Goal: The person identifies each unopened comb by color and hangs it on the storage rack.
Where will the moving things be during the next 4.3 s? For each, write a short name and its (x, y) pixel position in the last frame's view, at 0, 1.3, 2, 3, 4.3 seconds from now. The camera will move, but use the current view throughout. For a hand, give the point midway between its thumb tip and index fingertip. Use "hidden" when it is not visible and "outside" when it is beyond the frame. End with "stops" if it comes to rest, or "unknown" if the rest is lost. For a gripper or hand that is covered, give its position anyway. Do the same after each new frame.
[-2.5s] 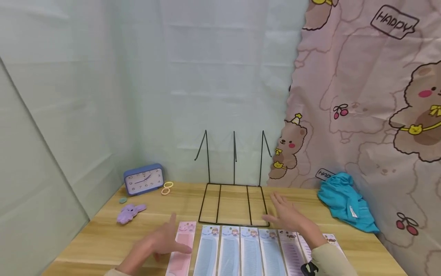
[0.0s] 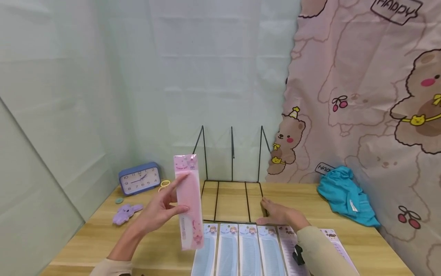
pink packaged comb: (189, 202) (202, 170) (201, 156) stops
blue packaged comb: (205, 253) (205, 253) (205, 253) (205, 253) (199, 236)
left hand: (178, 192) (188, 164) (190, 158) (192, 235) (195, 228)

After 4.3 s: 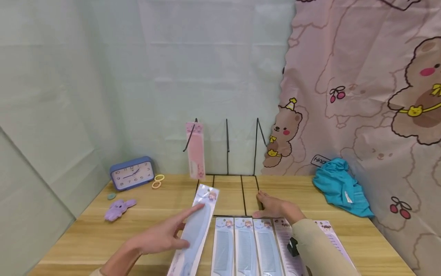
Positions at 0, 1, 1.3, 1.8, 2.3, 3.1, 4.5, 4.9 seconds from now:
blue packaged comb: (194, 232) (224, 199) (223, 187) (227, 170) (227, 162) (224, 152) stops
left hand: (190, 224) (210, 184) (210, 177) (213, 162) (213, 156) (213, 156) (212, 228) (212, 230)

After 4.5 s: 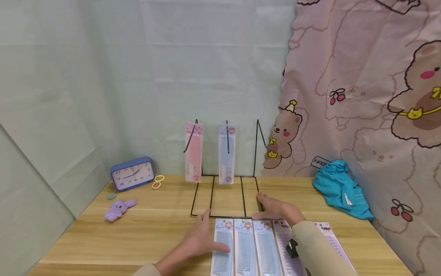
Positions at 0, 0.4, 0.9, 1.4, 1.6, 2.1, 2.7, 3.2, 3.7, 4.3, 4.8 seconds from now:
blue packaged comb: (223, 248) (216, 249) (212, 249) (208, 250) (204, 251) (210, 229) (214, 194) (221, 198) (223, 172) (225, 160) (225, 157)
left hand: (212, 228) (211, 231) (210, 240) (204, 242) (204, 237) (206, 217) (204, 187) (211, 190) (211, 166) (212, 157) (213, 155)

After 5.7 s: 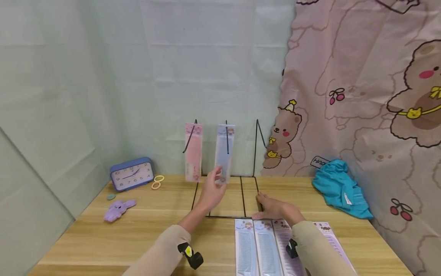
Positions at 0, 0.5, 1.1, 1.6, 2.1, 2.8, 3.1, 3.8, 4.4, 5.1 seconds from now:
blue packaged comb: (246, 248) (246, 248) (247, 249) (233, 250) (226, 250) (223, 250) (222, 247) (223, 204) (225, 195) (224, 168)
left hand: (217, 174) (233, 218) (240, 241) (230, 248) (225, 246) (215, 251) (216, 239) (208, 194) (210, 187) (210, 161)

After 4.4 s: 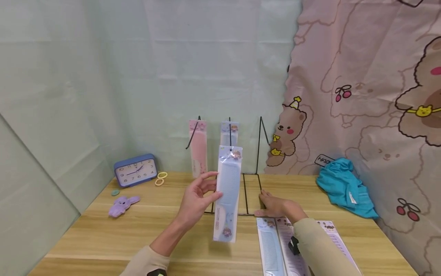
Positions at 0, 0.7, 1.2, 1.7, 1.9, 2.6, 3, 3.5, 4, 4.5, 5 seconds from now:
blue packaged comb: (227, 193) (227, 166) (229, 158) (229, 152) stops
blue packaged comb: (271, 247) (271, 247) (271, 247) (271, 247) (271, 247) (271, 247) (271, 247) (266, 247) (256, 246) (243, 248) (243, 247)
left hand: (212, 184) (213, 159) (215, 152) (215, 152) (215, 156) (251, 225) (259, 238) (260, 243) (252, 246) (233, 246) (235, 249)

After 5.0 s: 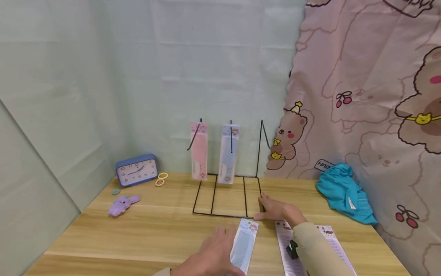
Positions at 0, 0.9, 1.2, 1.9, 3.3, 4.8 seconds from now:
blue packaged comb: (242, 249) (230, 253) (232, 232) (227, 197) (230, 160) (228, 154)
left hand: (233, 251) (227, 251) (227, 224) (215, 192) (217, 159) (201, 184)

